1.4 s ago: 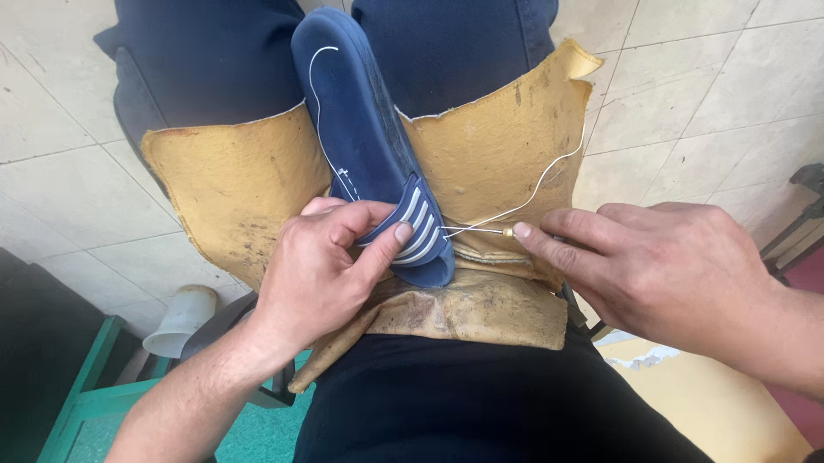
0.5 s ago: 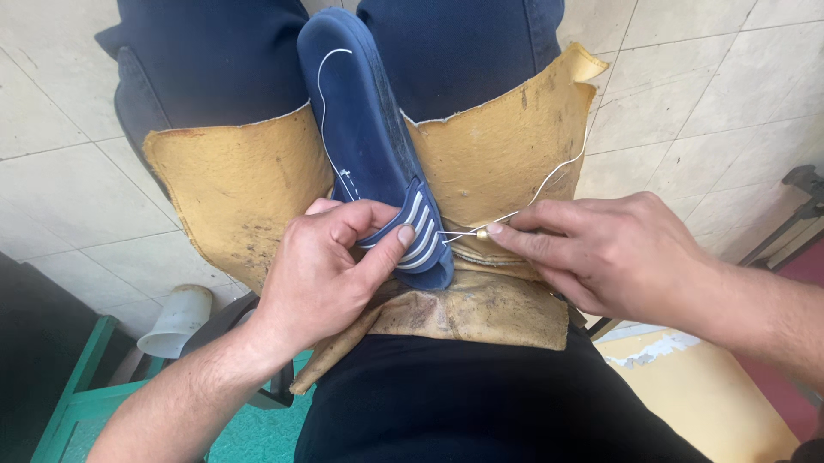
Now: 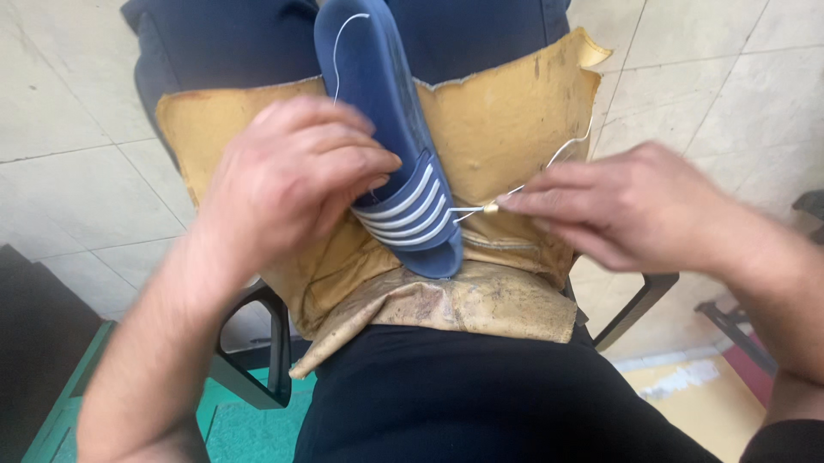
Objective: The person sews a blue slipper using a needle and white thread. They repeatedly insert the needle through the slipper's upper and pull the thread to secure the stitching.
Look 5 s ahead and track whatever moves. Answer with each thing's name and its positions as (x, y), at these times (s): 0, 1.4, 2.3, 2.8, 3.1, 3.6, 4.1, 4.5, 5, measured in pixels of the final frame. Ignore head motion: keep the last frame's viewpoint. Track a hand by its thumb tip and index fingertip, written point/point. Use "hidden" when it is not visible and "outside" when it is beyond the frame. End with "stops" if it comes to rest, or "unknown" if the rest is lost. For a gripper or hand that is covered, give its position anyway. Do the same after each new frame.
blue slipper with white stripes: (389, 135) (404, 179) (402, 164) (401, 164) (402, 165) (406, 167) (406, 165) (406, 162) (413, 158)
wooden-handled sewing awl: (491, 208) (507, 228) (501, 217) (498, 221) (500, 221) (501, 223) (502, 227) (499, 224) (649, 203)
white thread: (561, 150) (582, 171) (578, 149) (589, 150) (591, 150) (584, 157) (566, 178) (573, 165) (597, 149)
left hand: (380, 167)/(388, 150) (401, 190)/(401, 187) (404, 217)/(420, 231) (391, 212)/(403, 235) (396, 214)/(409, 227) (383, 212)/(402, 238) (385, 217)/(391, 231) (415, 227)/(427, 230) (404, 219)/(397, 223)
right hand: (538, 219)/(505, 211) (559, 243)/(516, 221) (565, 218)/(508, 207) (544, 226)/(504, 212) (547, 226)/(509, 211) (545, 239)/(506, 215) (545, 246)/(515, 223) (540, 244)/(522, 221) (506, 231)/(485, 219)

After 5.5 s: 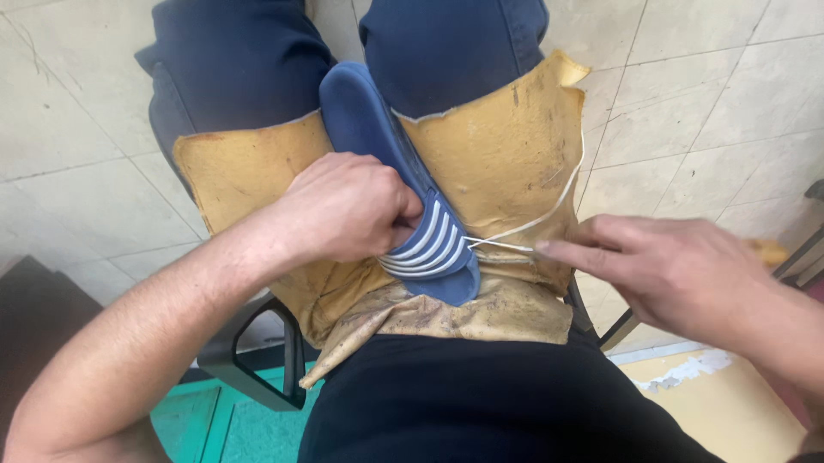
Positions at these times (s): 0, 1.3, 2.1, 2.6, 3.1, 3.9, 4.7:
blue slipper with white stripes: (402, 177) (410, 227) (407, 243) (412, 209) (409, 196) (401, 179) (406, 177)
wooden-handled sewing awl: (538, 251) (565, 271) (553, 271) (578, 301) (552, 282) (517, 257) (533, 262)
white thread: (534, 223) (481, 224) (473, 233) (501, 253) (512, 210) (484, 229) (485, 240)
left hand: (394, 233)/(385, 243) (480, 263)/(472, 250) (438, 245)/(433, 243) (417, 254)/(422, 253) (397, 236)/(396, 250) (332, 245)/(340, 267) (338, 156)/(353, 191)
right hand: (634, 261)/(543, 242) (504, 270)/(517, 267) (499, 264)/(506, 268) (530, 316)/(528, 307) outside/(823, 100) (462, 268)/(488, 227) (495, 256)/(501, 241)

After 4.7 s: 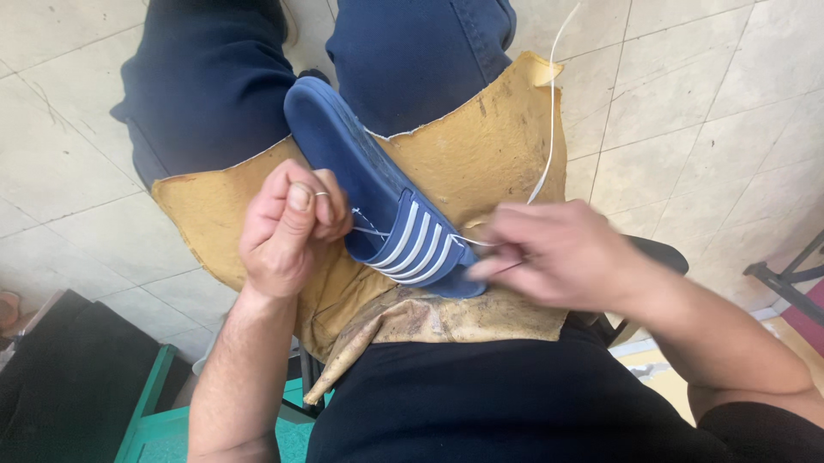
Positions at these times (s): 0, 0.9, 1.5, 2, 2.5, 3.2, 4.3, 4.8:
blue slipper with white stripes: (381, 190) (385, 215) (378, 245) (362, 208) (357, 192) (352, 189) (349, 177) (349, 177)
wooden-handled sewing awl: (515, 265) (550, 306) (579, 340) (485, 276) (476, 260) (474, 256) (480, 242) (476, 240)
white thread: (474, 242) (490, 234) (494, 211) stops
left hand: (301, 184)/(322, 214) (240, 226)/(265, 218) (392, 297)/(377, 292) (391, 277)/(373, 254) (390, 268)/(374, 248) (386, 266)/(373, 246) (375, 252)/(376, 237) (373, 247)/(370, 249)
right hand: (476, 262)/(482, 245) (575, 245)/(564, 275) (560, 362)/(545, 331) (518, 303)/(501, 278) (516, 281)/(485, 262) (526, 280)/(488, 258) (570, 282)/(493, 233) (568, 277)/(490, 231)

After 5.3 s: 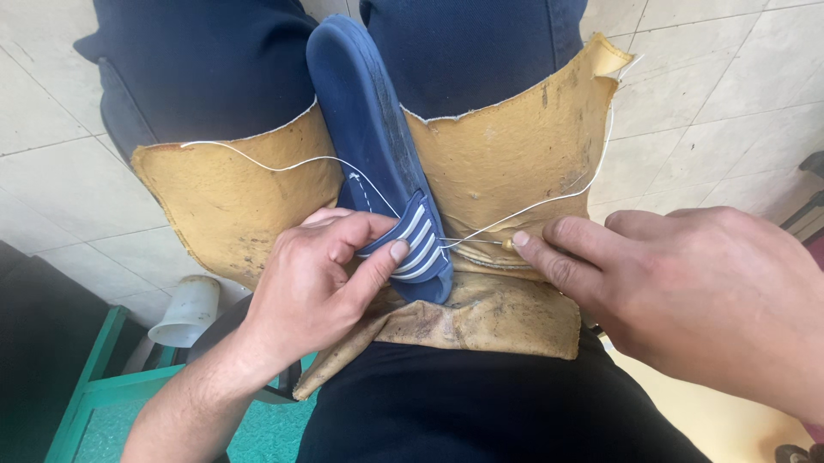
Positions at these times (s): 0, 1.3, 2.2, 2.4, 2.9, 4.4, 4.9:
blue slipper with white stripes: (377, 159) (377, 158) (379, 172) (384, 190) (408, 239) (380, 259) (397, 220)
wooden-handled sewing awl: (509, 243) (495, 245) (482, 250) (484, 255) (505, 274) (518, 320) (510, 279)
white thread: (525, 210) (525, 210) (525, 210) (525, 210) (514, 212) (532, 250) (528, 217)
left hand: (404, 249)/(401, 241) (399, 248)/(397, 240) (398, 254)/(382, 263) (407, 259)/(352, 284) (386, 267)/(413, 251) (376, 329)/(366, 326) (387, 270)/(387, 255)
right hand: (605, 292)/(526, 235) (558, 276)/(506, 241) (545, 273)/(495, 244) (541, 272)/(497, 244) (570, 288)/(521, 266) (604, 341)/(541, 321) (589, 303)/(527, 285)

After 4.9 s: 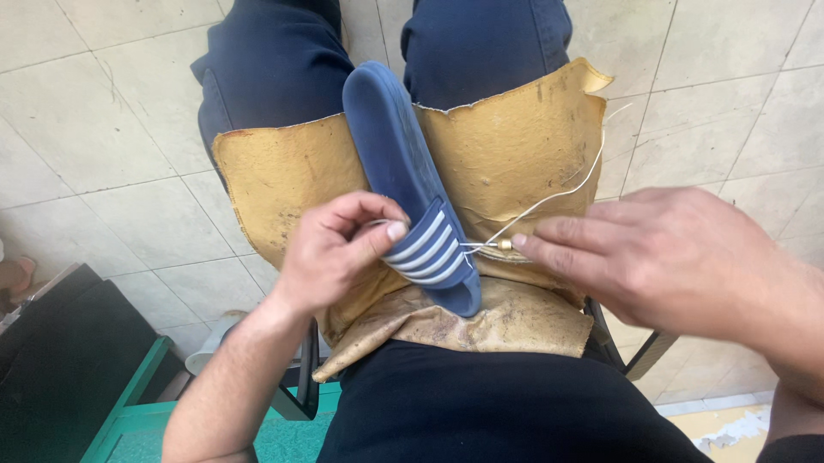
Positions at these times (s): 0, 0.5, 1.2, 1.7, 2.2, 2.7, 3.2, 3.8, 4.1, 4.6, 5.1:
blue slipper with white stripes: (408, 188) (414, 181) (409, 178) (411, 177) (409, 176) (412, 170) (413, 171) (414, 171) (412, 175) (408, 186) (418, 184)
wooden-handled sewing awl: (506, 244) (503, 223) (495, 222) (498, 222) (500, 225) (501, 219) (646, 187) (535, 235) (585, 229) (544, 242) (565, 246)
white thread: (530, 210) (527, 204) (515, 210) (519, 210) (529, 204) (532, 200) (599, 150) (513, 232) (495, 239) (489, 228) (479, 224)
left hand: (397, 229)/(399, 219) (417, 228)/(424, 220) (412, 231)/(423, 233) (418, 226)/(423, 227) (395, 232)/(410, 240) (409, 227)/(415, 234) (421, 234)/(421, 237) (423, 224)/(434, 221) (405, 220)/(408, 210) (481, 234)/(470, 234) (463, 223)/(471, 217)
right hand: (580, 266)/(520, 247) (561, 237)/(512, 219) (558, 235)/(505, 217) (558, 236)/(506, 214) (552, 248)/(514, 223) (541, 232)/(518, 216) (504, 234)/(475, 218) (625, 247)/(538, 225) (524, 258)/(506, 218) (491, 233)/(488, 226) (500, 249)/(512, 246)

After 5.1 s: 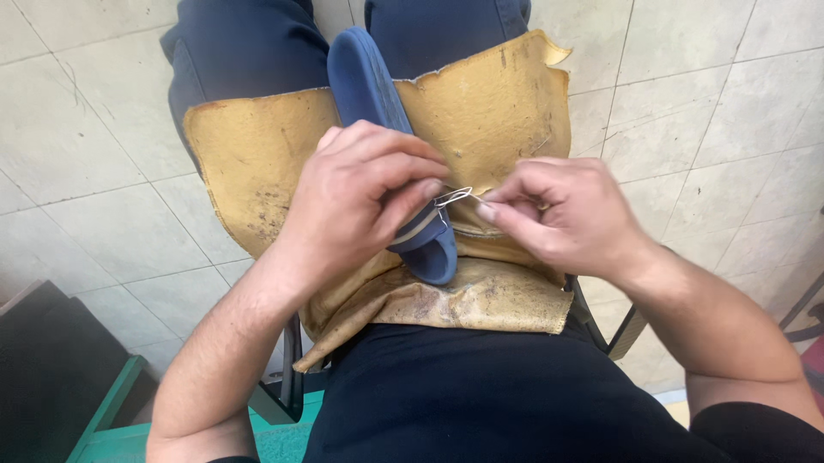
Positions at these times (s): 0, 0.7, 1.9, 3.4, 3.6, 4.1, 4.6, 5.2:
blue slipper with white stripes: (391, 141) (388, 159) (394, 139) (397, 111) (392, 120) (394, 142) (378, 157) (372, 136)
wooden-handled sewing awl: (542, 206) (537, 211) (588, 186) hidden hidden (607, 218) (566, 231) (474, 211)
white thread: (457, 195) (456, 212) (466, 183) (483, 167) (481, 171) (509, 181) stops
left hand: (439, 180)/(446, 175) (374, 150)/(361, 143) (328, 144)/(335, 146) (321, 104)/(326, 138) (303, 100)/(318, 135) (387, 167)/(365, 149) (388, 218)/(382, 209) (387, 211)/(375, 198)
right hand: (479, 214)/(490, 211) (484, 221)/(485, 217) (437, 225)/(459, 167) (533, 163)/(540, 206) (530, 157)/(535, 209) (645, 139)/(606, 150) (560, 245)/(540, 208) (521, 227)/(486, 210)

